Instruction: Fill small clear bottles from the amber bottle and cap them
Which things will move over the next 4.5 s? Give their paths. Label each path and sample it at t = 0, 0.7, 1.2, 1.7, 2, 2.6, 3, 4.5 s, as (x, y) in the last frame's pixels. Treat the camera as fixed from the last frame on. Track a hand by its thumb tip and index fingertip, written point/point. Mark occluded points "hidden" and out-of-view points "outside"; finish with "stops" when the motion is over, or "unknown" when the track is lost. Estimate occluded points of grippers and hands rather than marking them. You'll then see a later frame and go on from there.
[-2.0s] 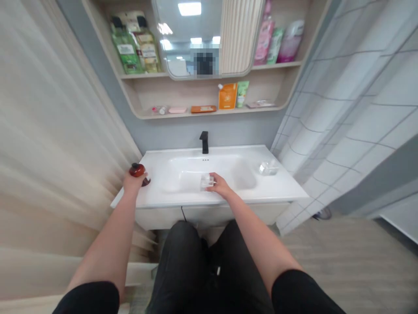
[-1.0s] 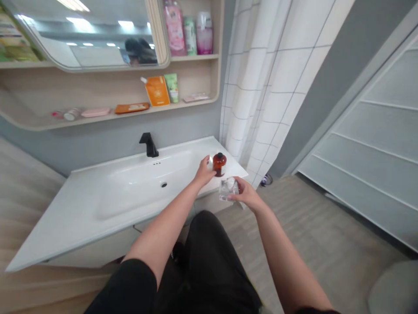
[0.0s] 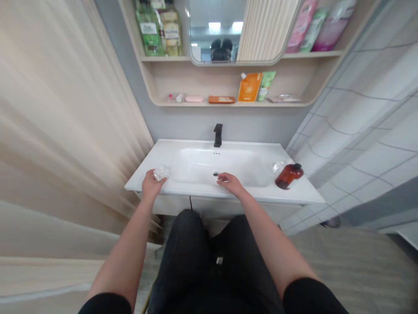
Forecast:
small clear bottle: (161, 174) (213, 179) stops
white pump cap: (158, 173) (214, 172) (213, 173) (212, 173) (212, 172) (212, 172) (209, 166) hidden
left hand: (167, 179)/(158, 172) (214, 176)/(215, 170) (217, 180)/(215, 171) (217, 180)/(214, 171) (217, 180)/(214, 170) (217, 178)/(214, 163) (217, 169)/(216, 164) unknown

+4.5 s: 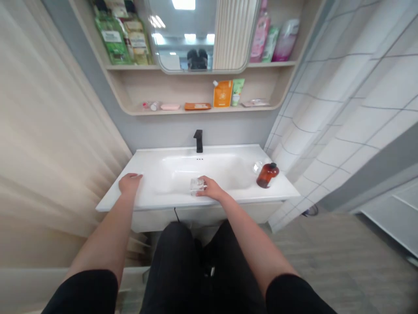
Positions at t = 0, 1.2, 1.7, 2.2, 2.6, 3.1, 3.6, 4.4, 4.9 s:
amber bottle: (267, 175) (267, 175) (267, 175) (268, 174) (232, 173) (202, 180) (201, 180) (202, 180) (210, 174)
small clear bottle: (197, 186) (157, 184) (129, 183) (132, 184) stops
black bottle cap: (273, 166) (273, 166) (273, 166) (273, 165) (224, 166) (192, 179) (191, 181) (148, 191) (117, 199)
right hand: (197, 196)/(198, 182) (195, 194)/(193, 181) (196, 190)/(195, 184) (260, 177)/(282, 175) (234, 182)/(237, 168) (208, 187)/(203, 173) (209, 186)/(201, 174) (207, 187)/(204, 173) (206, 183)/(213, 172)

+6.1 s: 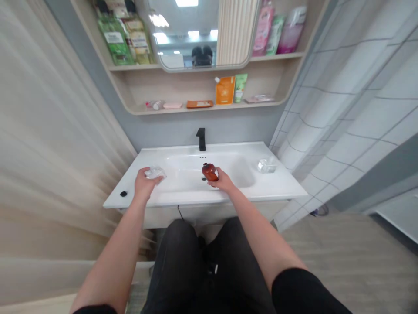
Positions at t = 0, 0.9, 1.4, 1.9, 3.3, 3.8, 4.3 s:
small clear bottle: (155, 173) (191, 173) stops
left hand: (162, 177)/(150, 169) (194, 178)/(189, 166) (192, 179)/(192, 165) (191, 178)/(193, 165) stops

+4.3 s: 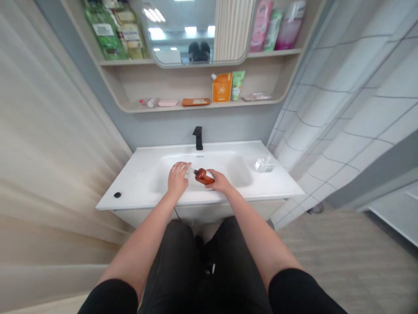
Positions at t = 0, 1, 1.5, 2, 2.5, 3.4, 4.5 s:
small clear bottle: (187, 171) (189, 167) (191, 165) (192, 162) (193, 161) (198, 156) (205, 149)
left hand: (184, 177)/(191, 164) (184, 171)/(195, 160) (185, 169)/(197, 158) (186, 167)/(199, 157) (187, 166)/(200, 157) (191, 162)/(207, 156) (201, 162)/(213, 160)

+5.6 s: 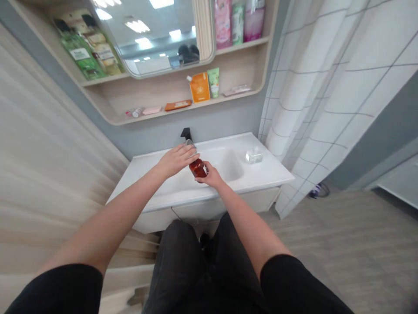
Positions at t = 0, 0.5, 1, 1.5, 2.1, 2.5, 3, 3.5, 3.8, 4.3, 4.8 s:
amber bottle: (199, 168) (201, 169) (215, 166) (267, 164) stops
small clear bottle: (189, 147) (175, 168) (169, 181) (169, 181) (169, 180) (175, 183) (196, 176) (196, 178) (197, 176) (200, 176) (197, 179)
white pump cap: hidden hidden hidden hidden hidden hidden (130, 183) (146, 177) (156, 173) (174, 178) (185, 181)
left hand: (188, 161)/(198, 157) (179, 174)/(171, 162) (177, 184)/(168, 178) (175, 182)/(166, 178) (174, 184)/(167, 176) (174, 187)/(169, 174) (171, 184)/(170, 176) (138, 182)/(135, 179) (160, 176)/(161, 173) (180, 177)/(180, 176) (187, 177)/(187, 181)
right hand: (195, 180)/(199, 164) (197, 179)/(202, 164) (209, 174)/(219, 160) (256, 168)/(272, 160) (198, 187)/(197, 176) (181, 189)/(179, 176) (195, 182)/(198, 173) (195, 185)/(197, 176) (196, 184)/(198, 172) (199, 184)/(197, 171) (195, 188)/(192, 174)

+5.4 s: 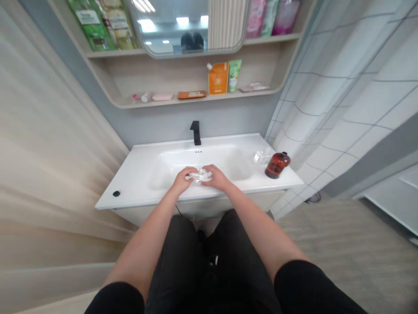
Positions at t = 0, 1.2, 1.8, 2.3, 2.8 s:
left hand: (194, 177)/(197, 172) (196, 176)/(197, 173) (196, 177)/(197, 172) (197, 176)/(196, 174) (194, 176)/(190, 167)

